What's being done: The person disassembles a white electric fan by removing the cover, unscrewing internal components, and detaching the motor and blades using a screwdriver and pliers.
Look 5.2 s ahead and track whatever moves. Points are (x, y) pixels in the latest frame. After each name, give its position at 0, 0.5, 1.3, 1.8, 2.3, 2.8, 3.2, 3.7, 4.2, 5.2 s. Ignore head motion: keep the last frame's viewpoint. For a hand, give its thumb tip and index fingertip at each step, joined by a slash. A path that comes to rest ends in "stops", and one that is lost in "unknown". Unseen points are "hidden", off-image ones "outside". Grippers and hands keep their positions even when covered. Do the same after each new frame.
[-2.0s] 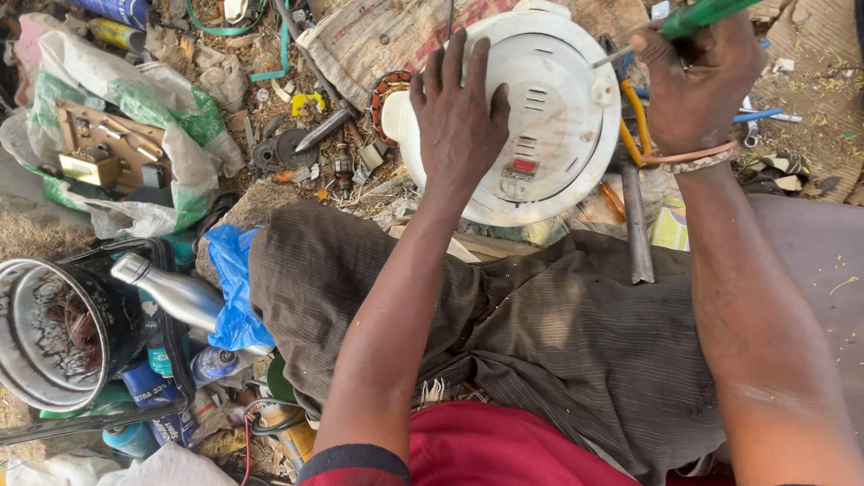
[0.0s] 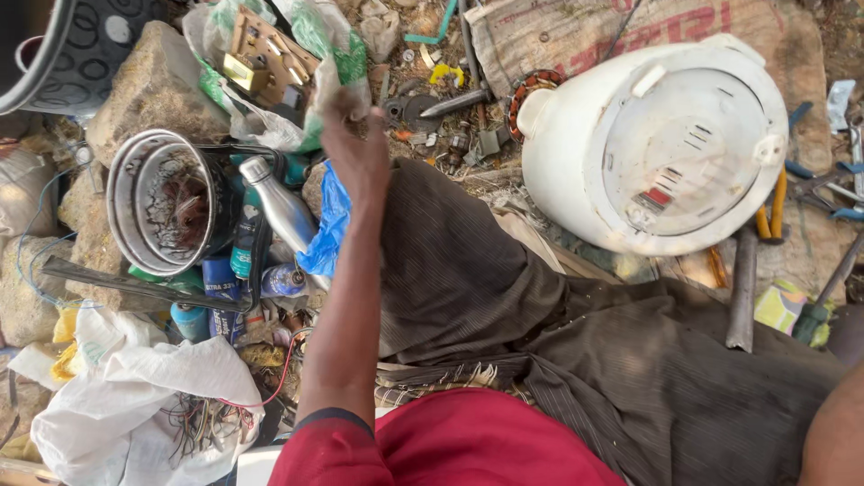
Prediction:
green-handled screwdriver: hidden (805, 149) (815, 176) stops
orange-handled screwdriver: (717, 267) (717, 267) (717, 267) (717, 267) (717, 267) (812, 244) outside outside (801, 125) (725, 21)
metal-handled hammer: (744, 281) (744, 281) (744, 281) (744, 281) (702, 270) (693, 274) (766, 223) (676, 271) stops
left hand: (372, 106)/(336, 84) (637, 114)/(624, 61) (633, 87)/(623, 52) (635, 85)/(622, 48) (650, 84)/(632, 58) (653, 85)/(636, 60) (644, 60)/(630, 55) (640, 59)/(627, 61) (642, 64)/(637, 57) (683, 94)/(666, 52)

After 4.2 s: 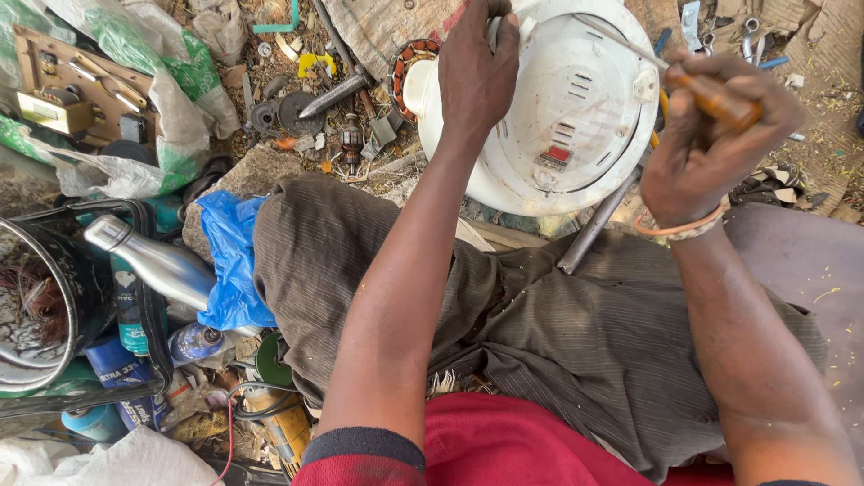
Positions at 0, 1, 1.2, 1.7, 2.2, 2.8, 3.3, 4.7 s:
white round appliance housing: (533, 103) (545, 116) (546, 121) (530, 121) (537, 115) stops
white round vented cover: (572, 103) (576, 112) (572, 122) (570, 122) (575, 112) (406, 52) (485, 178) (83, 101)
orange-handled screwdriver: (682, 78) outside outside hidden hidden (861, 88) (639, 151) (221, 30)
white and green woven sack: (115, 97) (115, 97) (115, 97) (115, 97) (115, 97) (115, 97) (115, 97) (185, 93)
left hand: (510, 20)/(504, 12) (557, 45)/(531, 2) (541, 61)/(519, 21) (529, 62)/(518, 37) (549, 61)/(533, 43) (319, 100)/(333, 89) (412, 159)/(404, 150) (130, 163)/(121, 166)
right hand: (677, 90)/(738, 77) (423, 66)/(431, 45) (417, 59)/(424, 40) unknown

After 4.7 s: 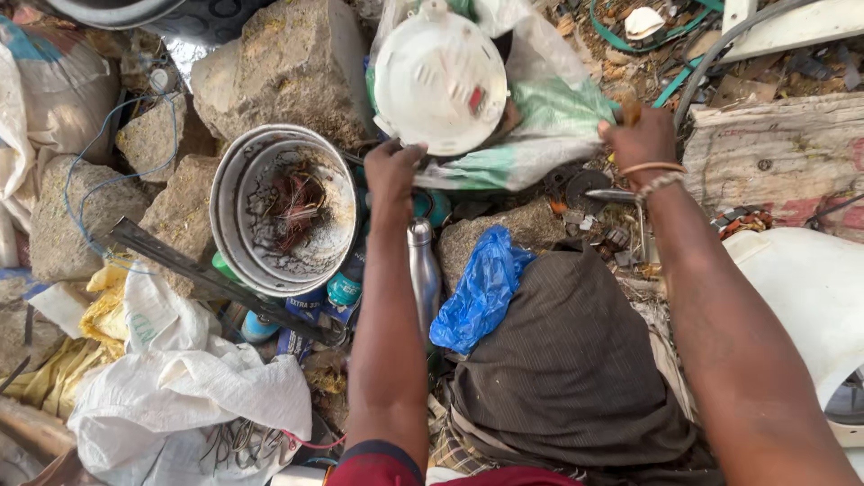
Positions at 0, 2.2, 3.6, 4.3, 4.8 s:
white round appliance housing: (807, 324) (807, 324) (818, 339) (819, 343) (829, 348)
white round vented cover: (440, 84) (478, 89) stops
orange-handled screwdriver: (626, 116) (644, 154) outside hidden hidden
white and green woven sack: (499, 108) (476, 107) (572, 165) stops
left hand: (427, 144)/(408, 135) outside (809, 310)/(835, 289) (815, 318)/(827, 310) (829, 311)/(832, 303)
right hand: (594, 125)/(602, 124) (625, 131)/(626, 120) outside outside outside

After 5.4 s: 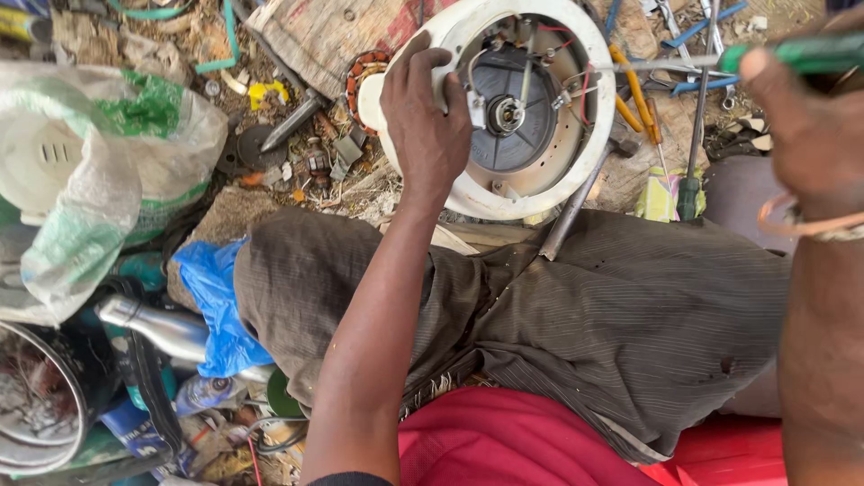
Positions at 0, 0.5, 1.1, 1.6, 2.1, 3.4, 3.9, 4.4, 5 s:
white round appliance housing: (497, 108) (490, 106) (491, 107) (487, 99) (482, 85) (499, 105) stops
green-handled screwdriver: (736, 61) (729, 64) (696, 75) (696, 99) (679, 78) (667, 75) (685, 71) (680, 67) (684, 63)
left hand: (450, 79)/(446, 59) (454, 80)/(450, 58) (458, 81)/(454, 60) (465, 85)/(439, 38) (467, 110)/(446, 31) (450, 72)/(432, 15) stops
right hand: (772, 90)/(795, 65) (759, 97)/(760, 67) (721, 91)/(751, 74) (728, 112)/(742, 107) (732, 127)/(695, 93) (684, 77)/(701, 60) (675, 80)/(697, 47) (680, 62)/(702, 57) (704, 68)/(727, 44)

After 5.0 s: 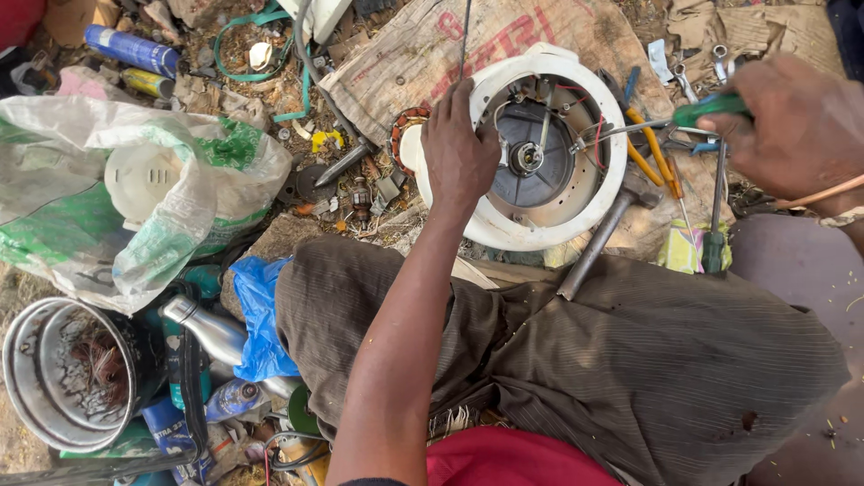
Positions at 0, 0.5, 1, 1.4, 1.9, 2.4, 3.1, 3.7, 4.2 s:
green-handled screwdriver: (675, 117) (685, 108) (686, 101) (684, 101) (672, 107) (692, 108) (565, 70) (559, 72) (577, 73)
left hand: (483, 125)/(467, 80) (484, 123)/(464, 81) (482, 127)/(463, 81) (480, 130)/(461, 81) (479, 131)/(461, 82) (477, 131)/(461, 86) (479, 144)/(510, 96) (479, 144)/(511, 95) (481, 141)/(489, 79)
right hand: (713, 127)/(734, 107) (679, 116)/(719, 62) (642, 117)/(684, 82) (636, 118)/(678, 82) (631, 112)/(667, 87) (670, 110)/(704, 87) (535, 75)/(602, 25) (533, 78)/(593, 32) (584, 55)/(631, 37)

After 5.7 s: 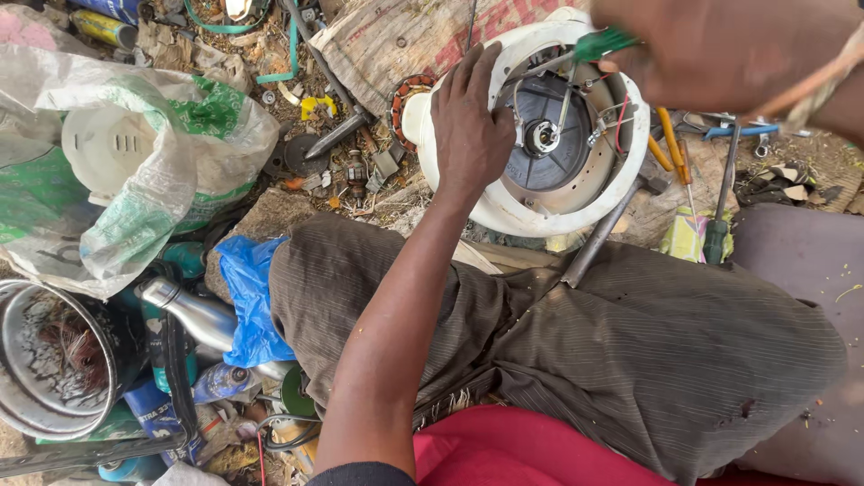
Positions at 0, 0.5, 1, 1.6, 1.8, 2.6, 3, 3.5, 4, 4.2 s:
green-handled screwdriver: (583, 50) (589, 67) (597, 59) (607, 75) (586, 77) (585, 70) (605, 72) (590, 74) (583, 45) (587, 66)
left hand: (497, 110)/(493, 44) (502, 122)/(497, 50) (501, 119)/(494, 48) (498, 130)/(488, 58) (498, 134)/(491, 62) (506, 137)/(482, 63) (507, 134)/(480, 60) (500, 139)/(477, 64) (501, 130)/(476, 56) (494, 141)/(476, 65)
right hand: (608, 69)/(619, 40) (632, 71)/(616, 45) (614, 80)/(620, 37) (621, 99)/(635, 47) (602, 82)/(627, 59) (654, 83)/(606, 37) (631, 82)/(638, 65) (598, 79)/(628, 60) outside (721, 31)/(666, 46)

